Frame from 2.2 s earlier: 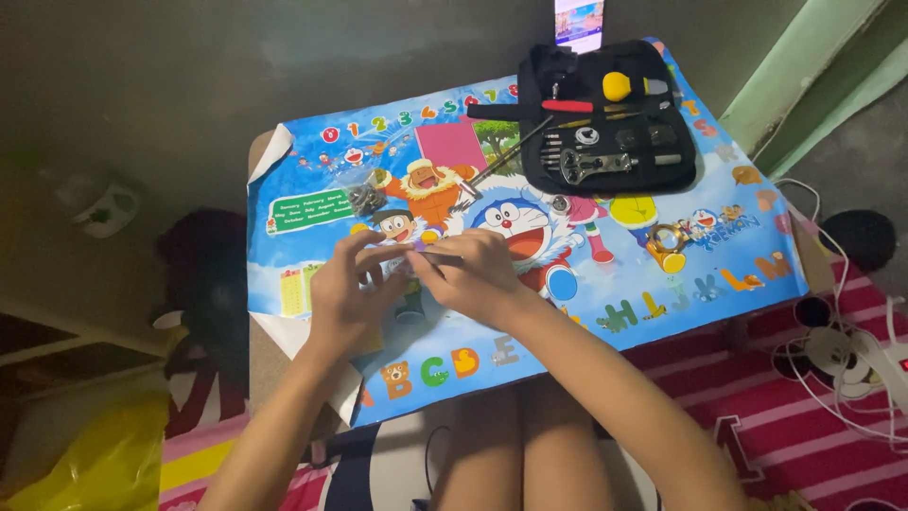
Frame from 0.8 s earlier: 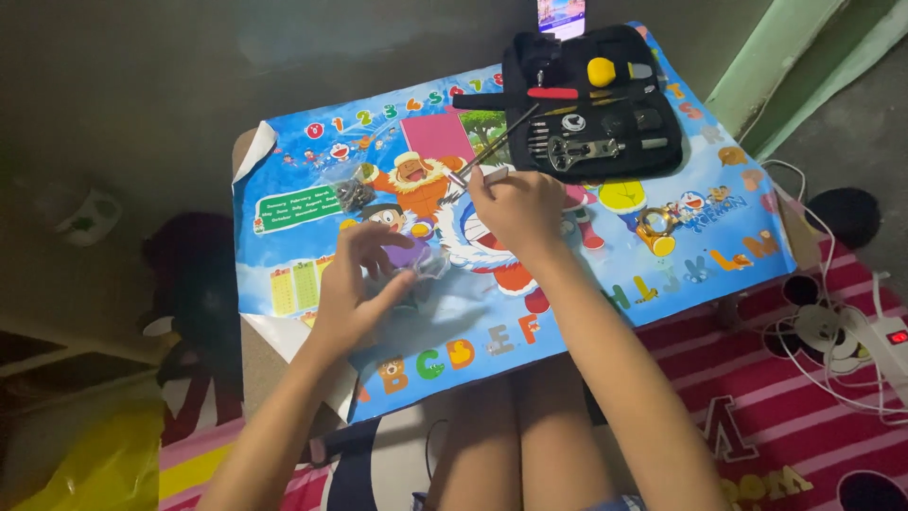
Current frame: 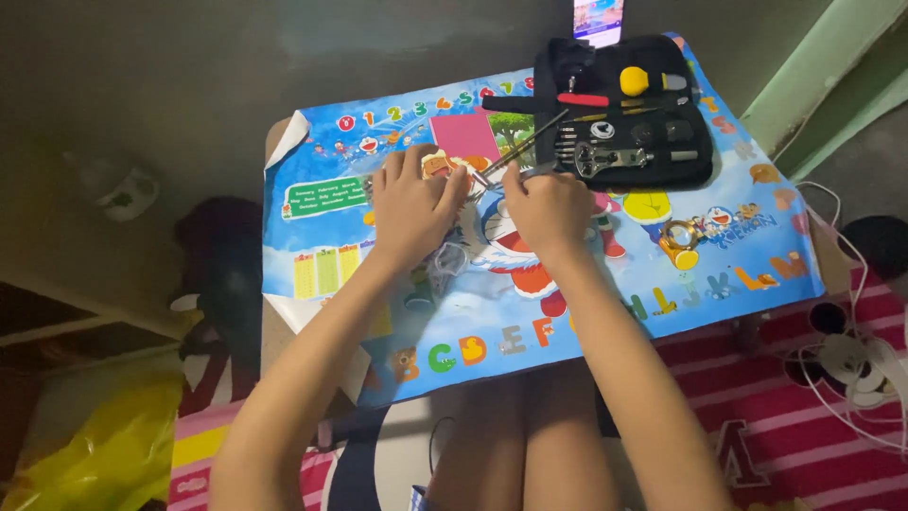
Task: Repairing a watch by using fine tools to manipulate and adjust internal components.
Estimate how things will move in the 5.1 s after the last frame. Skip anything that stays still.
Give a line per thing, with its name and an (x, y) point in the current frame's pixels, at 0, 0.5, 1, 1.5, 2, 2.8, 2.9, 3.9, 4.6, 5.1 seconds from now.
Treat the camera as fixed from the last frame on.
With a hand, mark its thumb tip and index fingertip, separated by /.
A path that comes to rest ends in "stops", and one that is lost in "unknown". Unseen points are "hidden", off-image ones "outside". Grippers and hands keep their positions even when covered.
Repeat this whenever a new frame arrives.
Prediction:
metal tweezers: (522, 175) (528, 173) (529, 172) (523, 176) (523, 175) (524, 173) (522, 174) (519, 178) (534, 174) (526, 200)
left hand: (464, 170)/(452, 198) (443, 165)/(453, 202) (446, 167)/(461, 205) (454, 172)/(468, 201) (458, 175)/(471, 200) (465, 180)/(473, 200) (466, 181)/(474, 201) (473, 189)/(475, 207) (450, 237)/(452, 178) (452, 290)/(474, 206)
right hand: (511, 168)/(524, 209) (513, 171)/(519, 211) (509, 170)/(513, 214) (506, 168)/(511, 219) (506, 170)/(513, 221) (505, 170)/(517, 219) (501, 171)/(515, 219) (506, 176)/(509, 221) (514, 172)/(517, 218) (500, 208)/(522, 241)

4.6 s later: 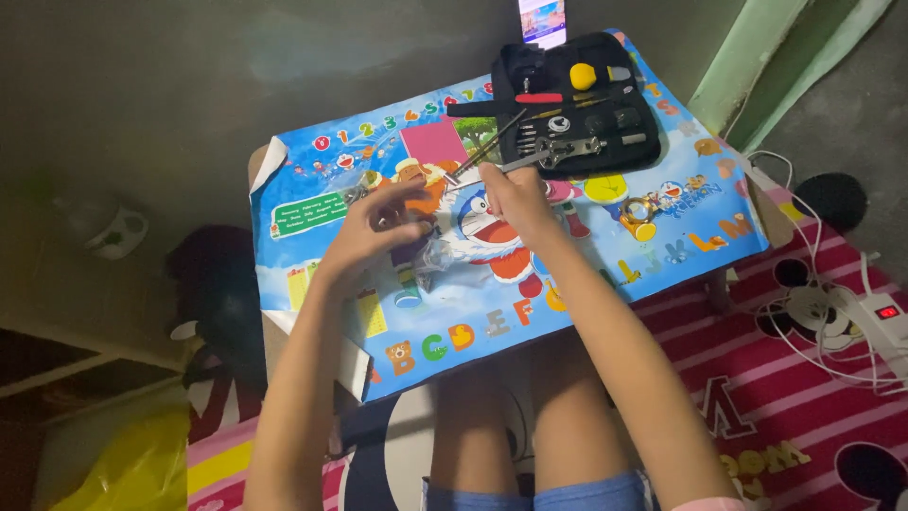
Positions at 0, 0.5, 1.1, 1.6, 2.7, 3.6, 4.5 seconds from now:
metal tweezers: (499, 170) (493, 195) (468, 205) (541, 170) (482, 221) (516, 219) (518, 214)
small clear plastic container: (433, 261) (433, 261) (429, 245) (396, 207) (422, 228) (422, 226) (419, 219)
left hand: (427, 235)/(423, 182) (435, 284)/(447, 205) (429, 259)/(434, 205) (412, 227)/(407, 180) (428, 243)/(430, 205) (433, 239)/(430, 202) (429, 224)/(429, 197)
right hand: (481, 171)/(489, 213) (470, 204)/(494, 232) (450, 210)/(466, 236) (506, 172)/(527, 215) (464, 217)/(502, 244) (488, 203)/(508, 246) (486, 197)/(501, 244)

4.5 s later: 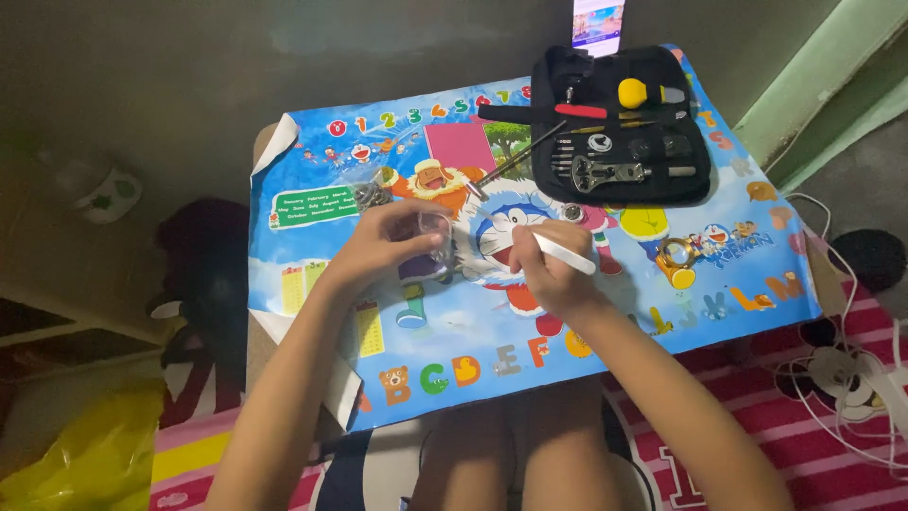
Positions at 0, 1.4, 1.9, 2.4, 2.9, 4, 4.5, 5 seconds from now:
metal tweezers: (550, 248) (527, 219) (528, 234) (516, 259) (520, 243) (502, 232) stops
small clear plastic container: (436, 234) (429, 238) (440, 242) (439, 244) (435, 244) (416, 231) stops
left hand: (447, 242)/(451, 210) (447, 251)/(447, 216) (454, 260)/(451, 220) (451, 261)/(449, 225) (449, 262)/(447, 223) (430, 240)/(431, 217) stops
right hand: (517, 224)/(525, 278) (507, 210)/(538, 253) (510, 223)/(512, 283) (485, 243)/(502, 298) (498, 231)/(508, 283) (482, 223)/(498, 275) (487, 224)/(501, 267) (488, 229)/(504, 271)

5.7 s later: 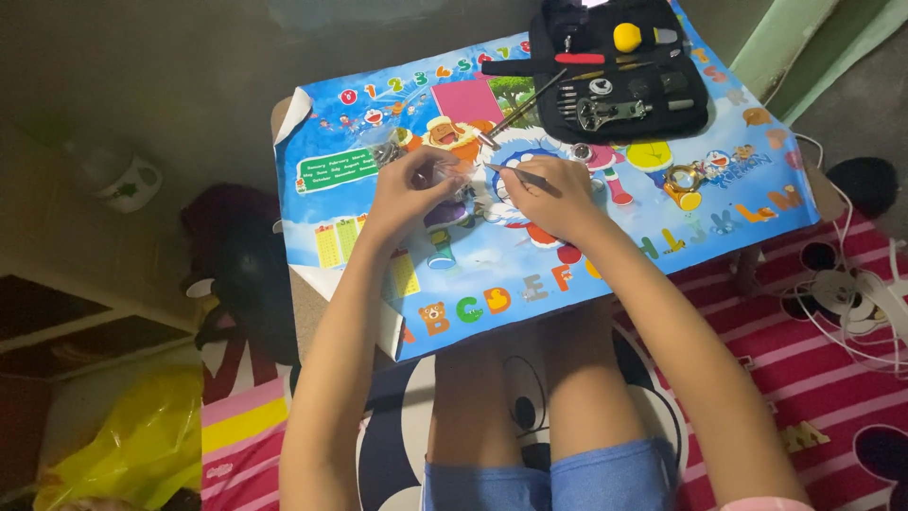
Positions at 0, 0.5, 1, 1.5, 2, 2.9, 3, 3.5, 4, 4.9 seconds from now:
metal tweezers: (525, 176) (535, 168) (541, 158) (560, 190) (569, 243) (558, 294) (557, 294) (559, 298) stops
right hand: (505, 168)/(526, 204) (517, 160)/(527, 206) (526, 153)/(521, 204) (552, 185)/(570, 221) (555, 235)/(543, 244) (541, 291)/(526, 286) (541, 294)/(528, 285) (544, 294)/(533, 288) (541, 297)/(529, 286) (530, 296)/(524, 238)

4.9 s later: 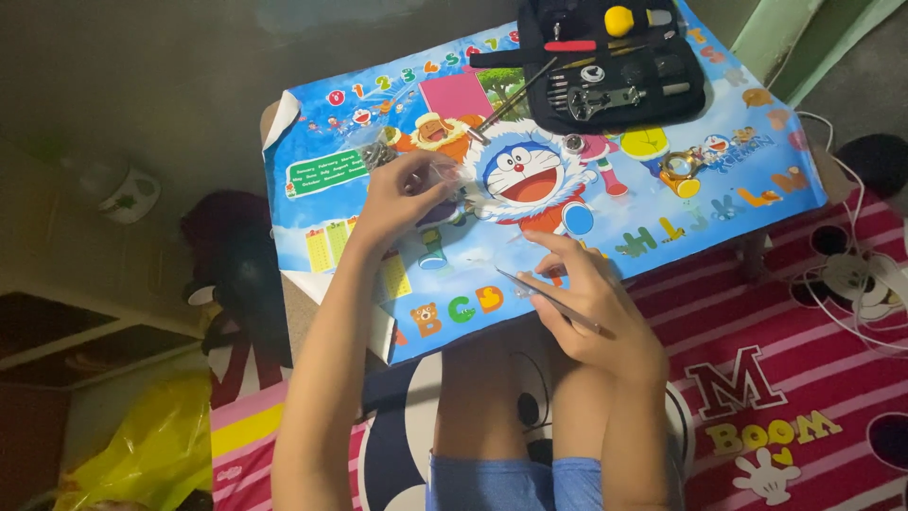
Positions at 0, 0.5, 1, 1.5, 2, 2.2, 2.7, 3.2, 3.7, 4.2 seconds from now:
metal tweezers: (553, 302) (553, 297) (511, 204) (476, 181) (473, 178) (509, 172) (607, 195) (588, 214) (575, 236) (570, 244)
right hand: (526, 296)/(517, 236) (533, 287)/(527, 211) (500, 197)/(492, 183) (457, 185)/(413, 124) (465, 183)/(402, 126) (500, 180)/(438, 112) (581, 200)/(546, 171) (565, 217)/(545, 208) (554, 228)/(571, 247) (556, 239)/(563, 244)

